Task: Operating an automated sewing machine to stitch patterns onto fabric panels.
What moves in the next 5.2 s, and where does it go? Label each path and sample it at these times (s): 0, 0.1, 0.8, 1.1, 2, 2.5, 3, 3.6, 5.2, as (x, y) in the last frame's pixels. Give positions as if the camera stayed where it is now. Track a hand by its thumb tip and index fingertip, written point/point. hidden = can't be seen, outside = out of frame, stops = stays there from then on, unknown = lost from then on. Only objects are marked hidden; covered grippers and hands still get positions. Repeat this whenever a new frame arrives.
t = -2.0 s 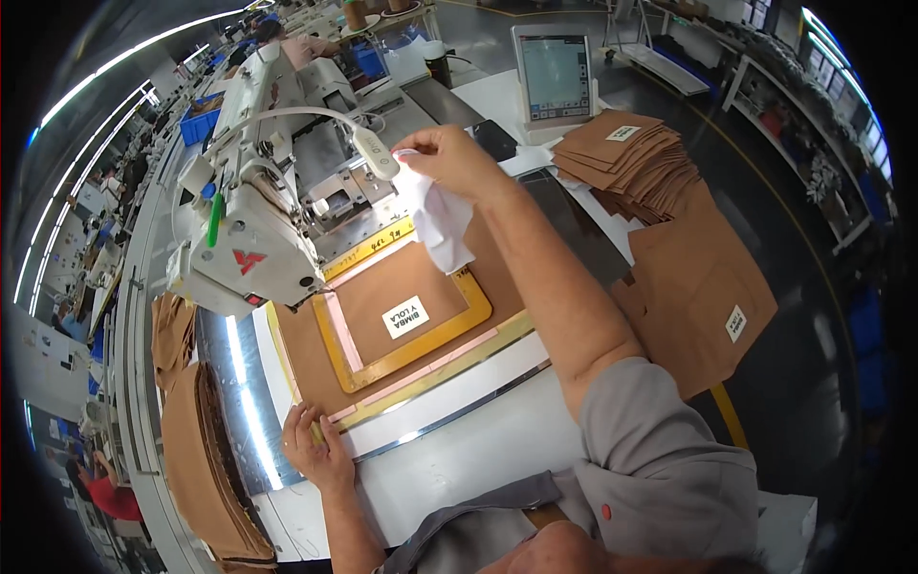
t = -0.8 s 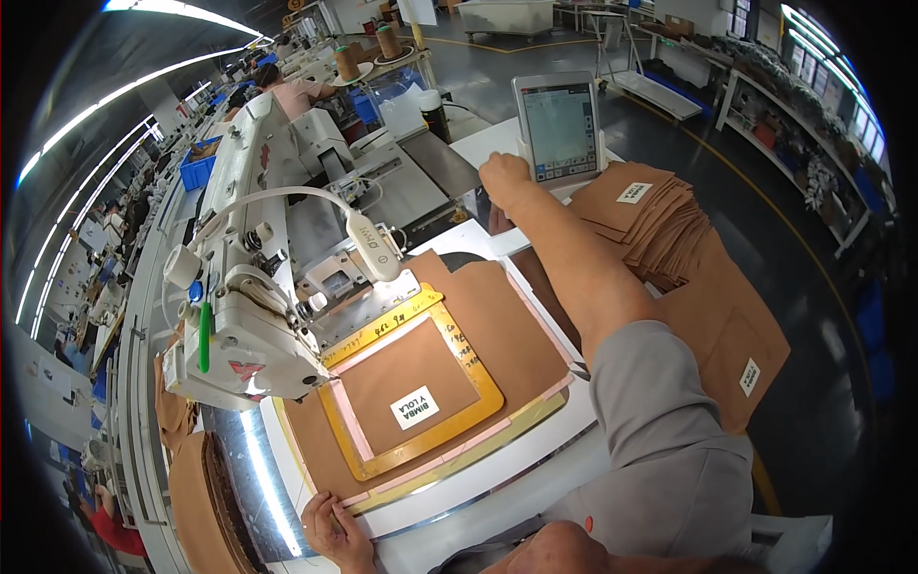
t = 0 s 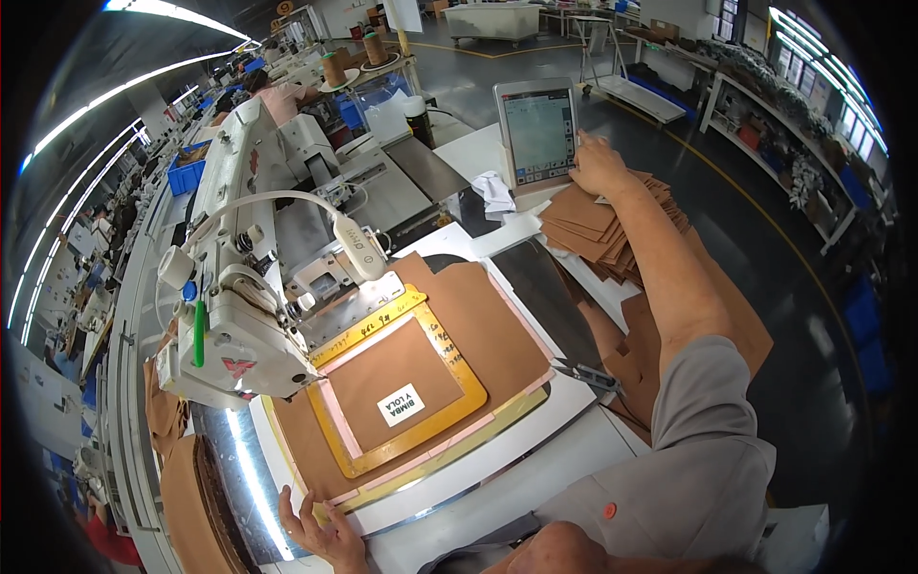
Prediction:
brown sewing thread: hidden hidden hidden hidden (291, 479) (291, 479) (291, 479) hidden (345, 428)
left hand: (330, 506)/(310, 496) (324, 508)/(307, 500) (329, 505)/(312, 494) (323, 508)/(292, 497) (344, 513)/(297, 499) (353, 527)/(307, 513) (364, 540)/(321, 529) (371, 536)/(334, 525) (377, 521)/(345, 509)
right hand: (575, 173)/(579, 155) (567, 175)/(571, 154) (577, 173)/(585, 168) (562, 178)/(570, 173) (567, 174)/(576, 170) (583, 182)/(592, 178) (589, 193)/(598, 190) (590, 195)/(598, 191) (353, 397)/(370, 383)

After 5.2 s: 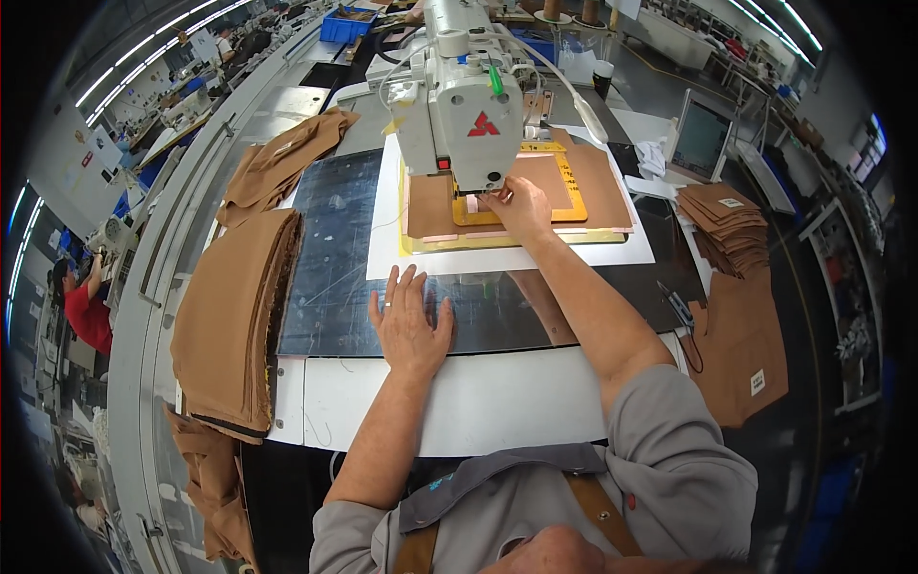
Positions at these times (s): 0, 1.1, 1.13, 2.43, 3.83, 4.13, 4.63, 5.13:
thread snips on a cord: (677, 306) (677, 306) (677, 306) (623, 334) (588, 351) (602, 338) (573, 352) (575, 350)
brown sewing thread: (485, 195) (531, 300) (536, 303) (532, 341) (554, 351) (543, 346) (552, 338) (558, 339)
left hand: (442, 306)/(423, 278) (512, 315)/(512, 279) (529, 316)/(533, 278) (532, 350)/(534, 353) (538, 356)/(535, 352) (536, 348)/(534, 345) (536, 343)/(536, 338) (544, 347)/(544, 341)
right hand: (482, 198)/(499, 199) (534, 309)/(532, 310) (536, 318)/(535, 319) (621, 316)/(611, 321) (554, 352)/(557, 349) (568, 332)/(569, 328) (552, 344)/(542, 338) (559, 340)/(550, 339)

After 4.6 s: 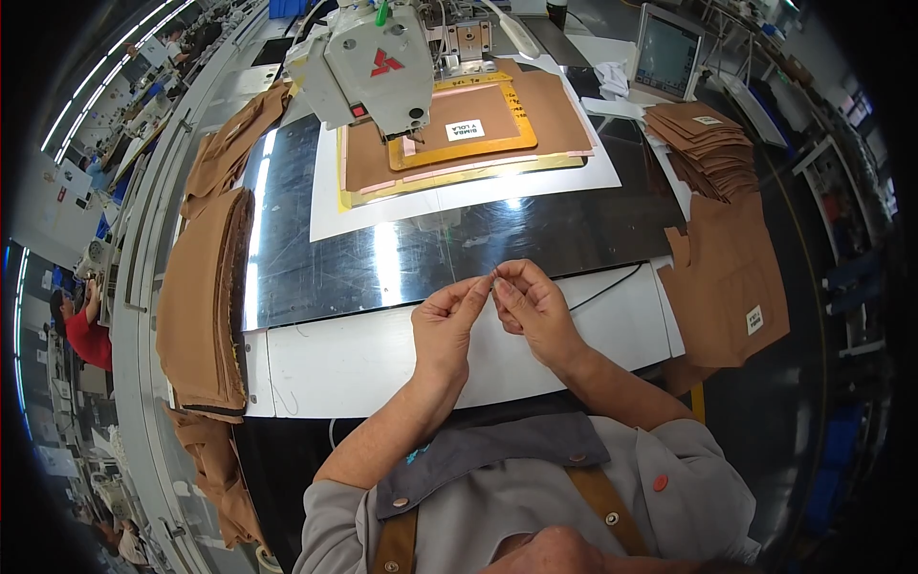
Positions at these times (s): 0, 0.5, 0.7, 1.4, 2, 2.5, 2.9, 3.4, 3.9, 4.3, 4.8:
thread snips on a cord: (522, 293) (525, 290) (528, 284) (529, 284) (540, 262) (540, 196) (557, 165) (574, 168) (574, 168) (574, 168) hidden
brown sewing thread: (491, 278) (497, 279) (494, 277) (498, 281) (495, 280) (445, 212) (404, 152) (405, 158) (408, 162) (422, 155) (422, 157)
left hand: (482, 286)/(484, 280) (493, 289)/(495, 283) (488, 285)/(488, 279) (490, 289)/(491, 284) (491, 287)/(493, 283) (448, 225)/(448, 223) (400, 157)/(396, 160) (403, 161)/(399, 163) (406, 167)/(402, 165) (420, 158)/(415, 162) (418, 165)/(415, 163)
right hand: (499, 285)/(489, 279) (507, 280)/(499, 279) (515, 273)/(507, 273) (509, 280)/(503, 281) (497, 275)/(502, 275) (509, 202)/(519, 201) (556, 166)/(563, 145) (651, 119)/(668, 108) (657, 118)/(673, 104) (647, 113)/(658, 108) (453, 135)/(450, 132)

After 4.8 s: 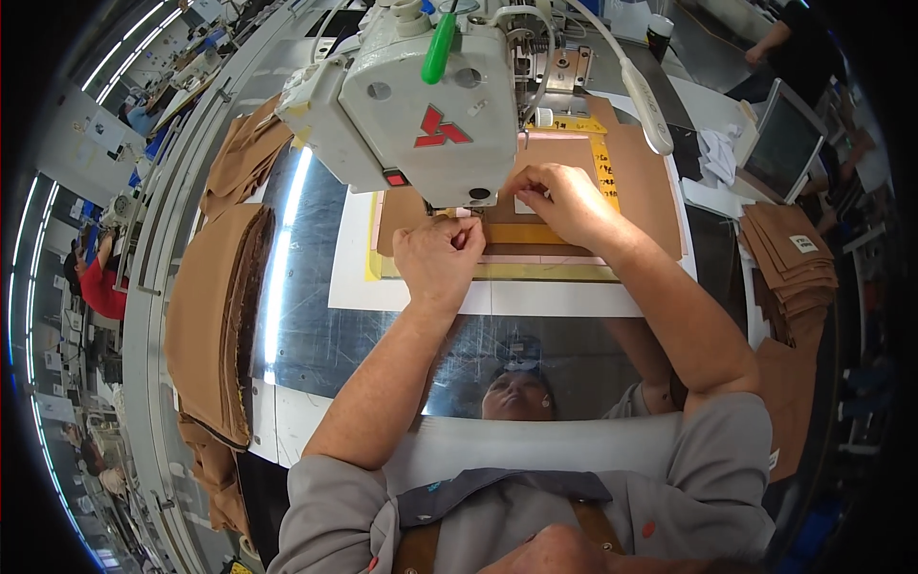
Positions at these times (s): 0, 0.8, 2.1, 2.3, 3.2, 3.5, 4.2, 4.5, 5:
brown sewing thread: (479, 218) (484, 215) (485, 212) (484, 213) (464, 214) (459, 211) stops
left hand: (473, 228)/(469, 225) (481, 226)/(472, 233) (481, 223)/(474, 231) (476, 223)/(471, 228) (457, 221)/(454, 216) (455, 220)/(452, 213) stops
right hand: (523, 200)/(519, 191) (510, 223)/(494, 211) (510, 223)/(495, 210) (505, 223)/(493, 212) (483, 208)/(470, 200) (480, 212)/(470, 200) (485, 209)/(472, 203) (480, 207)/(468, 202) (474, 208)/(468, 199)

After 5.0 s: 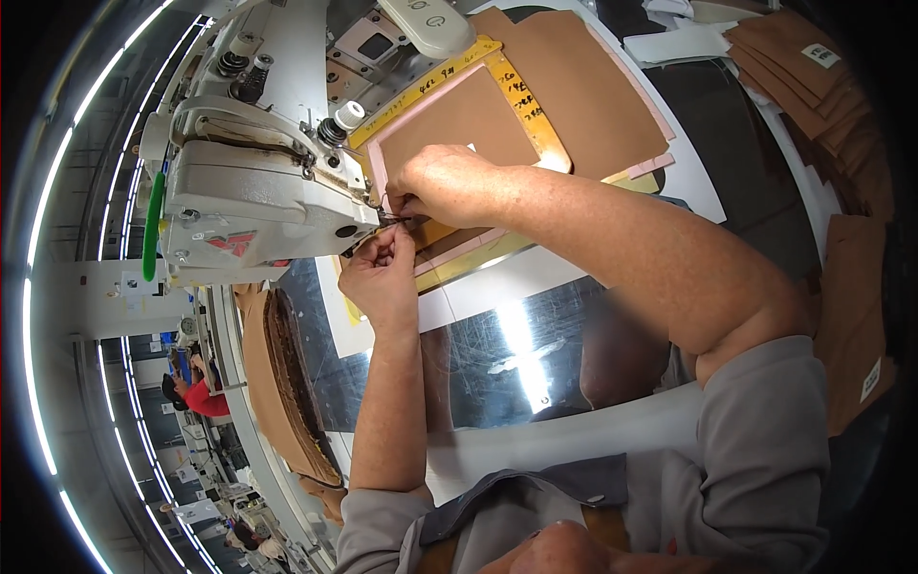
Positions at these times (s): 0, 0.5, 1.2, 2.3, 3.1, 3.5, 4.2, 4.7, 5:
brown sewing thread: (399, 220) (395, 221) (394, 221) (391, 178) (453, 96) (428, 206) (429, 219) (414, 213) (405, 219)
left hand: (399, 231)/(396, 228) (397, 231)/(397, 229) (396, 230)/(397, 229) (406, 229)/(403, 226) (414, 231)/(411, 226) (459, 240)/(424, 209) (431, 233)/(429, 230) (408, 231)/(405, 235) (392, 230)/(386, 232)
right hand: (408, 212)/(401, 206) (424, 208)/(407, 205) (411, 213)/(396, 207) (423, 88)/(416, 102) outside (431, 212)/(421, 193) (433, 215)/(438, 202) (428, 195)/(435, 182) (432, 196)/(435, 185)

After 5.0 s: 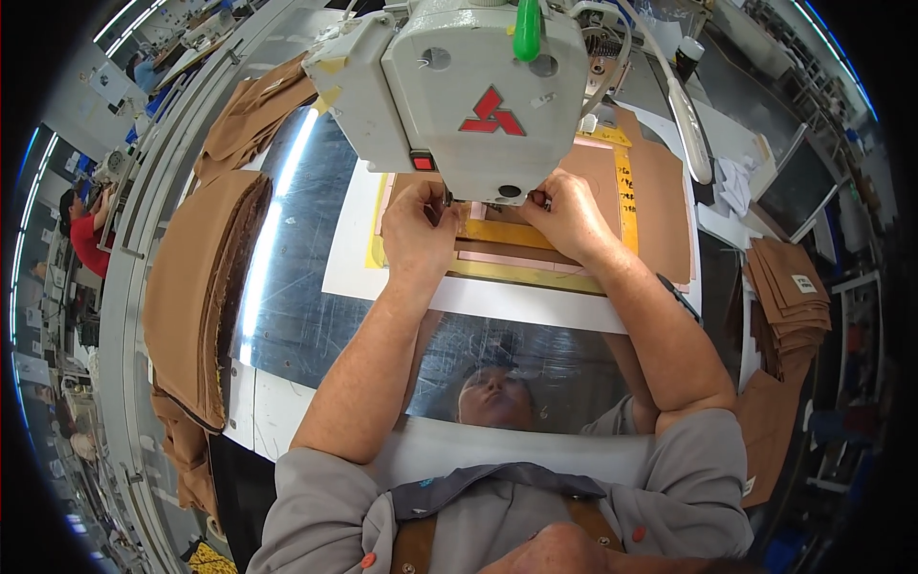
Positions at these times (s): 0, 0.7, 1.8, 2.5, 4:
brown sewing thread: (473, 205) (465, 203) (465, 202) (466, 203) (468, 187)
left hand: (452, 206)/(443, 203) (441, 197)/(438, 190) (448, 199)/(439, 192) (451, 199)/(442, 192) (456, 185)/(454, 174)
right hand: (516, 206)/(519, 198) (515, 210)/(520, 205) (516, 216)/(522, 205) (517, 213)/(519, 205) (556, 229)/(550, 199)

